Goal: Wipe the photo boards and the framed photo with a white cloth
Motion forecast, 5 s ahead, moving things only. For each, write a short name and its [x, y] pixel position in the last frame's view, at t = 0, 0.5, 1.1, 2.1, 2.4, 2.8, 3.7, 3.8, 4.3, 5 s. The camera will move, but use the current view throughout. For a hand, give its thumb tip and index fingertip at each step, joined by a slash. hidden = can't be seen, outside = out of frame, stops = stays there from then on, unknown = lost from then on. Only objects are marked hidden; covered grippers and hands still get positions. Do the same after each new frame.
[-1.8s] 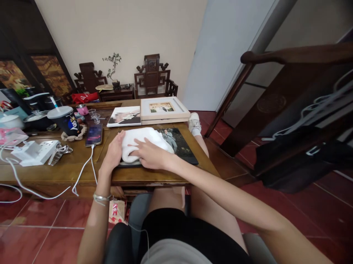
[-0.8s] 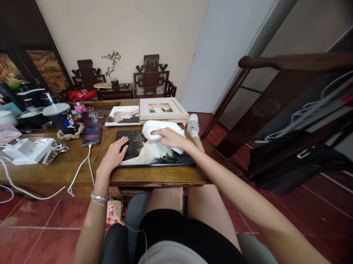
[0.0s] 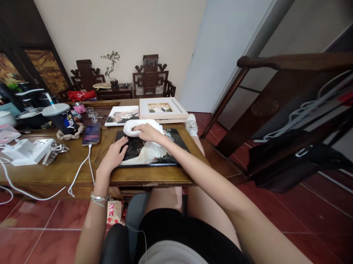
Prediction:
white cloth: [142, 128] [172, 130] [181, 157] [179, 140] [188, 161] [178, 144] [182, 149] [184, 155] [173, 139] [171, 140]
right hand: [141, 135]/[131, 135] [174, 138]/[162, 137] [200, 178]/[179, 180] [190, 156]/[178, 158] [209, 181]/[189, 182] [194, 159]/[185, 163] [196, 167]/[181, 168] [201, 174]/[183, 172] [184, 152]/[173, 154] [177, 154]/[161, 153]

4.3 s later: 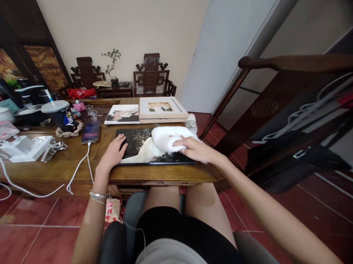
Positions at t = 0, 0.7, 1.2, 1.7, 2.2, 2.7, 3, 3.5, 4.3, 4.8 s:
white cloth: [173, 138] [171, 139] [165, 157] [159, 128] [160, 146] [159, 155] [153, 135] [150, 131] [155, 147] [146, 127]
right hand: [184, 151]/[173, 153] [176, 153]/[160, 152] [176, 176]/[157, 175] [160, 137]/[148, 136] [164, 163]/[148, 158] [168, 174]/[149, 171] [156, 146]/[141, 145] [149, 142]/[137, 139] [163, 161]/[144, 162] [145, 137]/[134, 135]

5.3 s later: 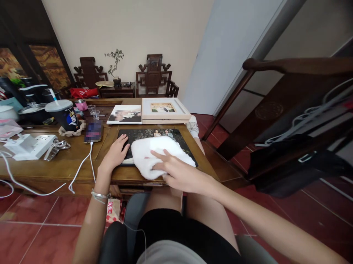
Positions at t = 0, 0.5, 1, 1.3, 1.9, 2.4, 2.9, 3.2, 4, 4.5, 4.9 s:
white cloth: [158, 155] [175, 141] [175, 129] [181, 145] [178, 143] [173, 127] [186, 157] [182, 154] [168, 141] [157, 150] [150, 129]
right hand: [168, 174]/[150, 173] [187, 155]/[171, 157] [179, 139]/[165, 140] [193, 162]/[174, 161] [193, 157]/[177, 159] [180, 137]/[170, 140] [206, 177]/[184, 176] [202, 171]/[184, 175] [172, 156]/[156, 151] [164, 166]/[145, 163] [150, 140]/[137, 137]

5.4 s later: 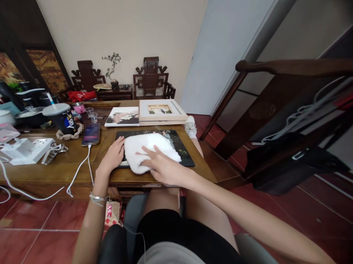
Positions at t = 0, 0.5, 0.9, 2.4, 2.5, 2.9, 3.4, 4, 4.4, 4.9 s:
white cloth: [149, 151] [168, 141] [159, 132] [135, 129] [133, 128] [160, 128] [178, 142] [174, 142] [171, 130] [182, 156]
right hand: [157, 169]/[139, 167] [177, 155]/[160, 154] [158, 144]/[145, 140] [133, 134]/[123, 136] [130, 135]/[121, 138] [161, 135]/[150, 135] [186, 158]/[169, 157] [187, 155]/[175, 158] [177, 139]/[166, 141] [200, 177]/[179, 175]

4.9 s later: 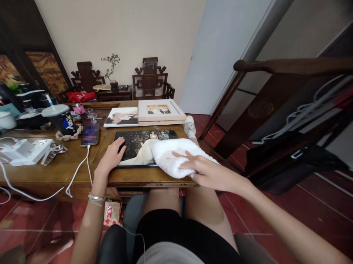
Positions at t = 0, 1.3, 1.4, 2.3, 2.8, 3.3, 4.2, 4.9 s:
white cloth: [180, 156] [168, 157] [163, 149] [162, 161] [148, 132] [153, 149] [149, 131] [150, 150]
right hand: [198, 176]/[177, 175] [179, 175]/[158, 175] [172, 163]/[154, 164] [173, 184]/[149, 180] [148, 141]/[136, 139] [154, 166]/[139, 162] [150, 141]/[137, 139] [151, 167]/[136, 164]

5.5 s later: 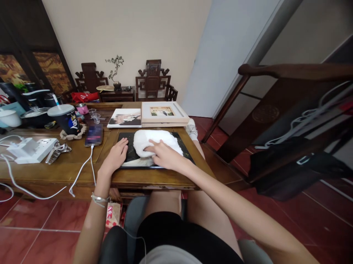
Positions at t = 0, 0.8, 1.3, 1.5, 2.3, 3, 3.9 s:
white cloth: [156, 142] [144, 149] [165, 149] [166, 137] [151, 129] [182, 152] [176, 132]
left hand: [128, 146]/[130, 141] [120, 137]/[124, 129] [130, 147]/[131, 140] stops
right hand: [156, 156]/[142, 152] [144, 165]/[130, 165] [180, 163]/[164, 168] [170, 148]/[156, 148] [151, 136]/[141, 136] [195, 169]/[179, 170] [181, 137]/[176, 138]

